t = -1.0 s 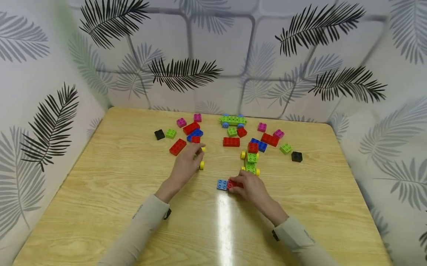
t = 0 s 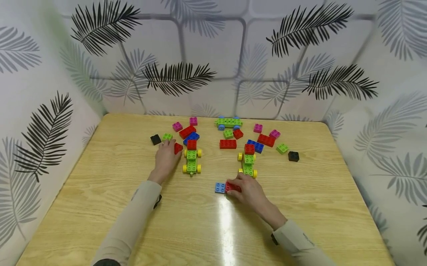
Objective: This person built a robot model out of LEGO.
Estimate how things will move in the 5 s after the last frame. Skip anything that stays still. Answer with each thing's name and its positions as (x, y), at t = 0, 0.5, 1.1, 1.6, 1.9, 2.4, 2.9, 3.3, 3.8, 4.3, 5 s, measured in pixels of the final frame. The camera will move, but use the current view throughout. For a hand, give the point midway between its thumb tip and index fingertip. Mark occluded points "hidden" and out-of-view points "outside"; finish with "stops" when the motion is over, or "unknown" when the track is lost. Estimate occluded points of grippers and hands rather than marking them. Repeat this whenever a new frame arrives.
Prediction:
long red brick: (177, 149) (176, 148) (177, 138) (209, 161) (218, 181) (219, 189) (220, 188) stops
left hand: (183, 145) (182, 146) (182, 137) (211, 158) (220, 176) (222, 183) stops

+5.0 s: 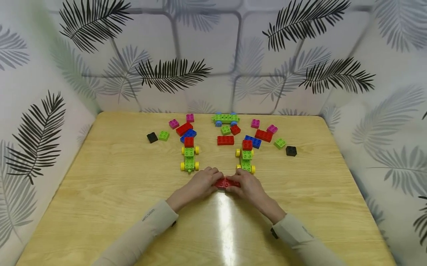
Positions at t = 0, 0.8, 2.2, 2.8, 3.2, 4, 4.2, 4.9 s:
long red brick: (220, 183) (219, 183) (217, 183) (211, 182) (213, 173) (202, 157) stops
green brick car with yellow wheels: (189, 156) (189, 156) (189, 156) (188, 157) (191, 163) (194, 177) stops
left hand: (222, 179) (220, 180) (220, 176) (192, 140) (196, 145) (201, 155) stops
right hand: (227, 179) (226, 180) (225, 180) (216, 179) (217, 170) (207, 156) (206, 155) (203, 156)

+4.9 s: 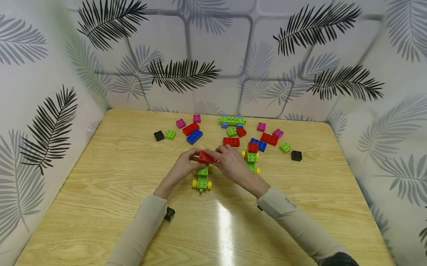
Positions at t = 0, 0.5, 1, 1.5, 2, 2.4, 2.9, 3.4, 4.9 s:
long red brick: hidden hidden hidden hidden (222, 158) (231, 158) (232, 156) (232, 155) (236, 157)
green brick car with yellow wheels: (252, 159) (252, 159) (252, 159) (252, 159) (252, 159) (251, 163) (244, 171) (242, 174) (239, 178)
right hand: (209, 156) (210, 156) (210, 156) (210, 157) (216, 150) (248, 146) (244, 153) (243, 153) (239, 156)

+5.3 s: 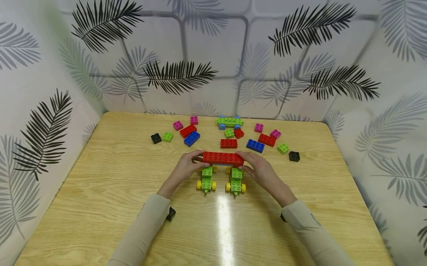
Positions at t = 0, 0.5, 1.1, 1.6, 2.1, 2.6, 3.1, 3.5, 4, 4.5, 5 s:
black square brick: (294, 157) (294, 157) (294, 157) (294, 157) (294, 157) (294, 157) (294, 157) (291, 159) (289, 158) (261, 151) (245, 155)
right hand: (237, 158) (237, 158) (237, 159) (237, 158) (237, 158) (247, 149) (283, 148) (283, 157) (282, 155) (256, 150) (241, 155)

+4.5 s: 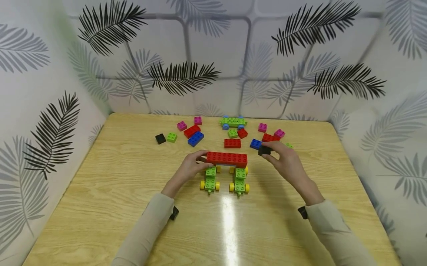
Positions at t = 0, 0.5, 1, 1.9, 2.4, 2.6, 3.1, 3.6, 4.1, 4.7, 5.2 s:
black square brick: (265, 151) (249, 155) (248, 155) (248, 157) (248, 156) (248, 157) stops
left hand: (214, 156) (213, 156) (213, 156) (213, 156) (213, 156) (214, 156) (213, 156) (213, 156) (214, 156) (214, 156) (182, 137)
right hand: (260, 149) (245, 155) (244, 155) (243, 155) (243, 155) (243, 155) (242, 157) (239, 156) stops

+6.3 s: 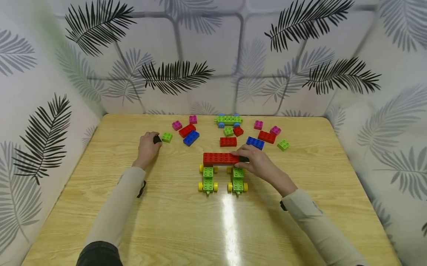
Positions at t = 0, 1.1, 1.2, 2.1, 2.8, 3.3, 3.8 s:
black square brick: (157, 140) (195, 148) (199, 151) (203, 155) stops
left hand: (166, 137) (202, 147) (206, 150) (210, 153) stops

